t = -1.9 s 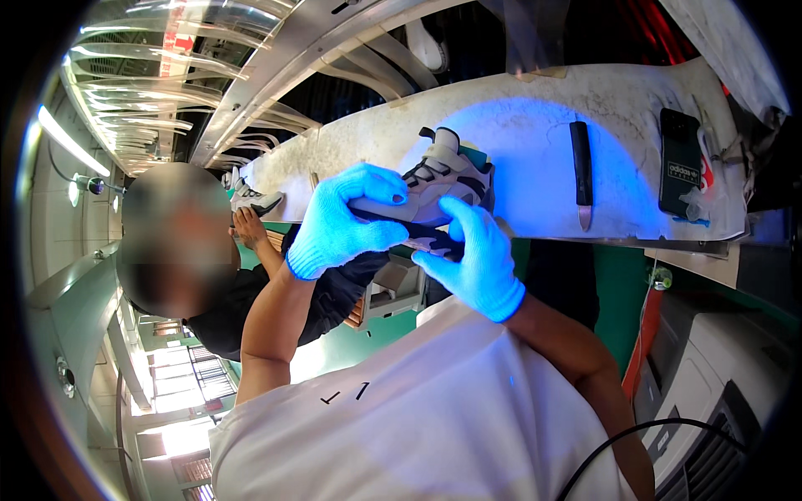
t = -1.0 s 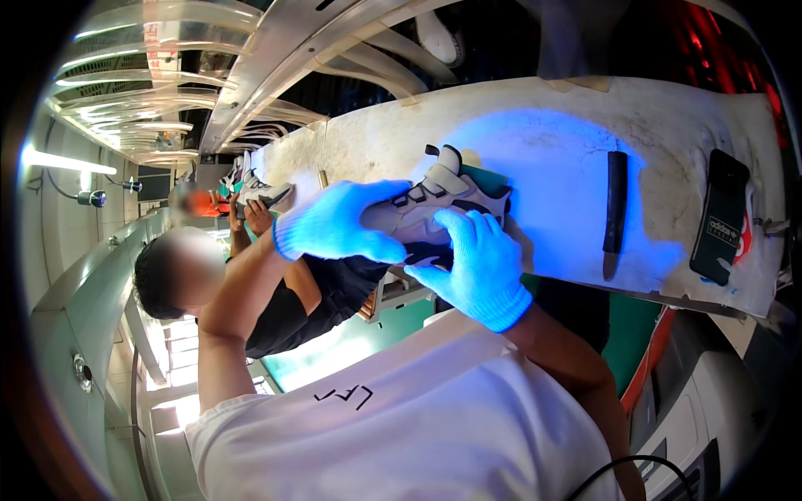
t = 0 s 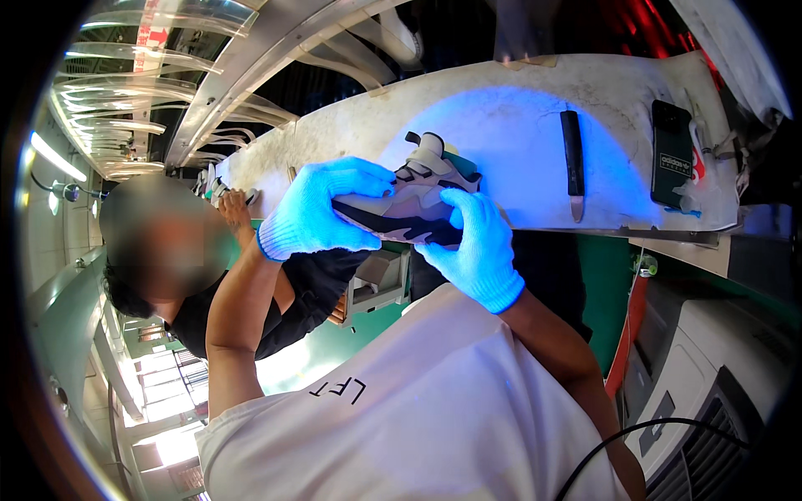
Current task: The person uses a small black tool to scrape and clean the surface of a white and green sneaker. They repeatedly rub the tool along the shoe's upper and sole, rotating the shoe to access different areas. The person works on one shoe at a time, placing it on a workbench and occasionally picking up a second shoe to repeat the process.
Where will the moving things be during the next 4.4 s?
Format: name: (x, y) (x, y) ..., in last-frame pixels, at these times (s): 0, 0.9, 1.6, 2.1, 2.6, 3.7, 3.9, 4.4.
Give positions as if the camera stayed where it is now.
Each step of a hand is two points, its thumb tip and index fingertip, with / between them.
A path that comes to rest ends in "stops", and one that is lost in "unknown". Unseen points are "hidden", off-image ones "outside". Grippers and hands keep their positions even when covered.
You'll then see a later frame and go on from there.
white, grey and pink sneaker on a green last: (417, 200) (417, 193) (432, 200) (494, 194) (441, 236) (435, 238) (445, 236) (458, 236)
left hand: (375, 249)/(383, 193) (427, 226)/(385, 176) (401, 252)/(411, 180) (476, 276)/(467, 230) (474, 294)/(454, 254) (444, 344)/(448, 318) (475, 334)/(482, 299) (471, 327)/(460, 302)
right hand: (424, 243)/(444, 195) (410, 244)/(424, 193) (455, 251)/(487, 189) (490, 246)/(516, 191) (414, 273)/(425, 216) (423, 333)/(430, 290) (421, 323)/(425, 295) (463, 340)/(476, 305)

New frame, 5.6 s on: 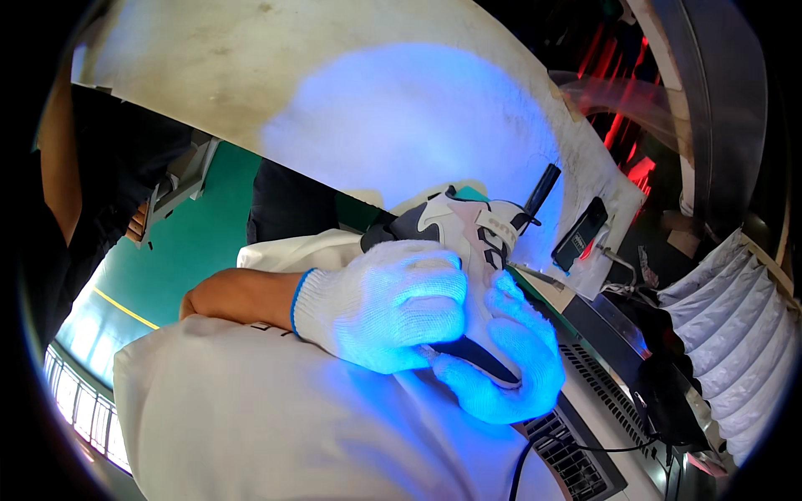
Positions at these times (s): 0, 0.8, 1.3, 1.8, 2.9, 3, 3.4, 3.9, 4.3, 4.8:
white, grey and pink sneaker on a green last: (464, 257) (454, 182) (455, 205) (448, 189) (456, 194) (459, 195) (443, 201) (499, 175) (554, 251) (536, 267)
left hand: (452, 353)/(431, 328) (469, 277)/(499, 254) (406, 240)/(478, 169) (423, 229)/(431, 212) (414, 249)/(426, 210) (420, 248)/(435, 208) (416, 132)/(434, 104) (461, 250)/(528, 162) (507, 282)/(544, 210) (468, 289)/(492, 201)
right hand: (427, 363)/(470, 336) (459, 279)/(480, 244) (429, 254)/(484, 214) (434, 244)/(483, 200) (436, 262)/(448, 241) (429, 266)/(445, 232) (452, 278)/(528, 217) (542, 145)/(512, 114) (551, 260)/(603, 186) (508, 358)/(609, 228)

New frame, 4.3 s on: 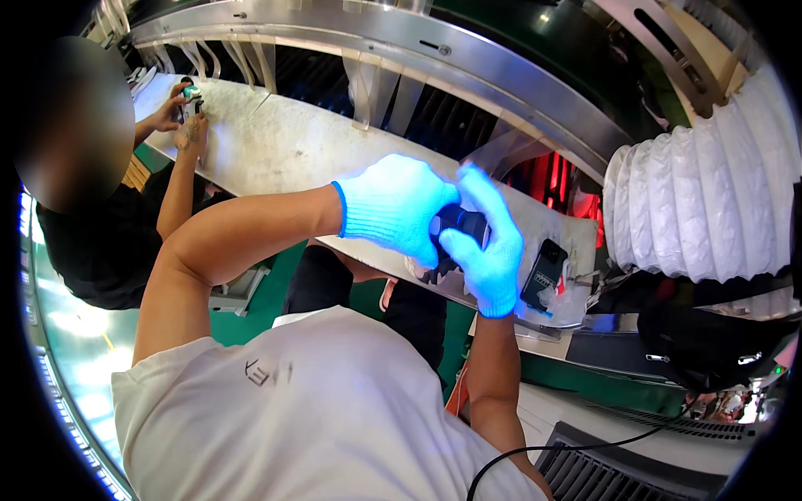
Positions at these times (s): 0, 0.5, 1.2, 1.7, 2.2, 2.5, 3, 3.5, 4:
white, grey and pink sneaker on a green last: (456, 232) (444, 243) (449, 255) (471, 267) (496, 274) (484, 283) (440, 269) (441, 302) (362, 243)
left hand: (427, 257)/(443, 213) (403, 265)/(411, 217) (418, 266)/(434, 222) (431, 279)/(461, 238) (474, 264)/(470, 252) (469, 268)/(473, 263) (437, 333)/(460, 307) (421, 321)/(444, 298) (347, 289)/(361, 208)
right hand: (451, 233)/(466, 181) (441, 310)/(497, 209) (434, 307)/(485, 225) (482, 304)/(492, 225) (524, 276)/(528, 238) (512, 274)/(519, 243) (511, 304)/(520, 265) (461, 307)/(474, 275) (475, 244)/(510, 226)

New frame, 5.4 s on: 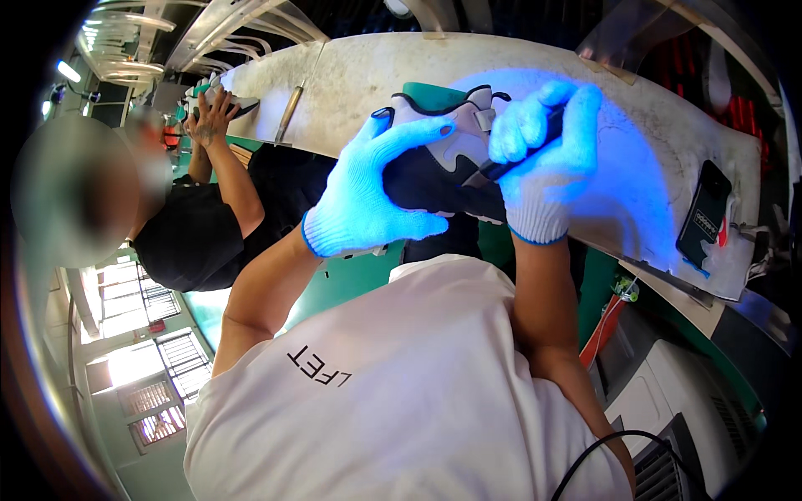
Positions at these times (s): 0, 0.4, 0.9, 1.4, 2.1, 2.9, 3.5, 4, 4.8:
white, grey and pink sneaker on a green last: (445, 157) (444, 156) (426, 157) (461, 160) (526, 175) (514, 171) (521, 162) (517, 159) (503, 161)
black-handled knife: (520, 148) (524, 149) (474, 140) (616, 140) (628, 180) (596, 139) (623, 162) (579, 153) (546, 130)
left hand: (439, 217)/(449, 127) (432, 222)/(441, 156) (435, 230)/(428, 169) (415, 198)/(420, 140) (458, 202)/(460, 142) (505, 195)/(538, 84) (506, 198)/(548, 119) (510, 210)/(527, 121) (520, 206)/(527, 141)
right hand: (600, 94)/(546, 102) (601, 92)/(552, 101) (486, 55)/(492, 96) (614, 86)/(616, 101) (603, 130)/(597, 118) (546, 135)/(561, 117) (646, 105)/(628, 115) (618, 83)/(579, 107) (597, 48)/(561, 81)

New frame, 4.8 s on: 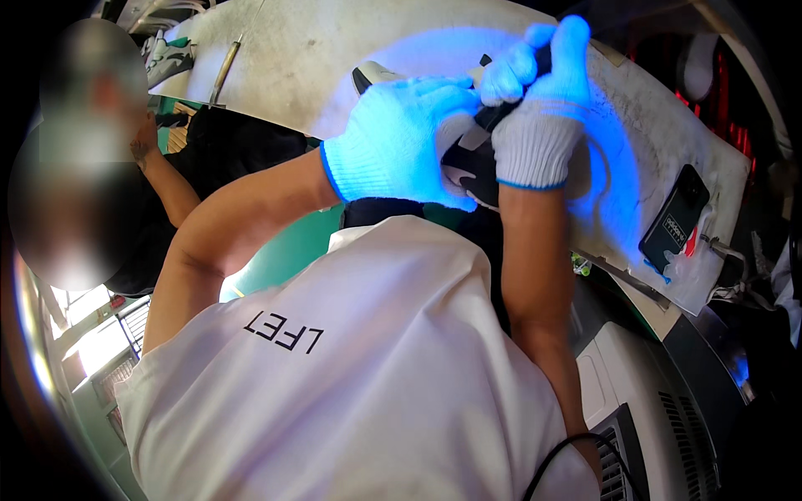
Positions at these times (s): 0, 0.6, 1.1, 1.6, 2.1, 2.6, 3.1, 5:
white, grey and pink sneaker on a green last: (449, 138) (459, 127) (471, 128) (460, 130) (467, 123) (473, 127) (480, 134) (473, 128)
black-handled knife: (504, 106) (536, 147) (552, 152) (534, 143) (549, 136) (527, 112) (548, 129) (593, 154)
left hand: (465, 189)/(480, 117) (465, 203)/(478, 136) (466, 199)/(481, 141) (454, 181)/(484, 139) (470, 190)/(480, 140) (474, 190)/(484, 128) (467, 194)/(504, 90) (441, 173)/(510, 74)
right hand: (584, 22)/(532, 52) (631, 103)/(594, 103) (628, 97)/(602, 130) (629, 106)/(594, 113) (596, 80)/(584, 125) (552, 42)/(543, 61) (617, 82)/(578, 88) (618, 97)/(606, 111)

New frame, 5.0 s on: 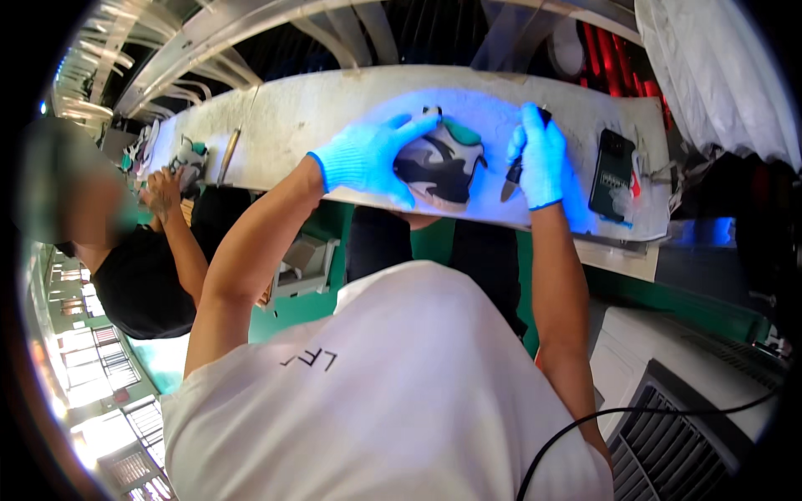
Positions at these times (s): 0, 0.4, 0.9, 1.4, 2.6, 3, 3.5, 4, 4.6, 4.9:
white, grey and pink sneaker on a green last: (426, 160) (415, 189) (408, 191) (405, 175) (403, 170) (411, 159) (416, 172) (411, 187) (401, 211) (404, 208)
black-handled knife: (523, 157) (503, 220) (475, 215) (468, 147) (473, 159) (472, 164) (485, 185) (476, 197) (469, 201) (469, 195)
left hand: (411, 198)/(441, 117) (416, 231)/(408, 163) (416, 223)/(406, 176) (417, 215)/(403, 155) (360, 234)/(328, 169) (428, 208)/(393, 145) (423, 208)/(392, 155) (426, 221)/(391, 159) (404, 225)/(386, 190) (407, 222)/(397, 198)
right hand: (524, 106)/(520, 121) (529, 161)/(520, 181) (494, 160)/(489, 167) (450, 116)/(455, 124) (435, 191)/(458, 118) (428, 197)/(454, 122) (450, 192)/(465, 147) (488, 138)/(477, 161) (462, 147)/(452, 159) (429, 170)/(434, 180)

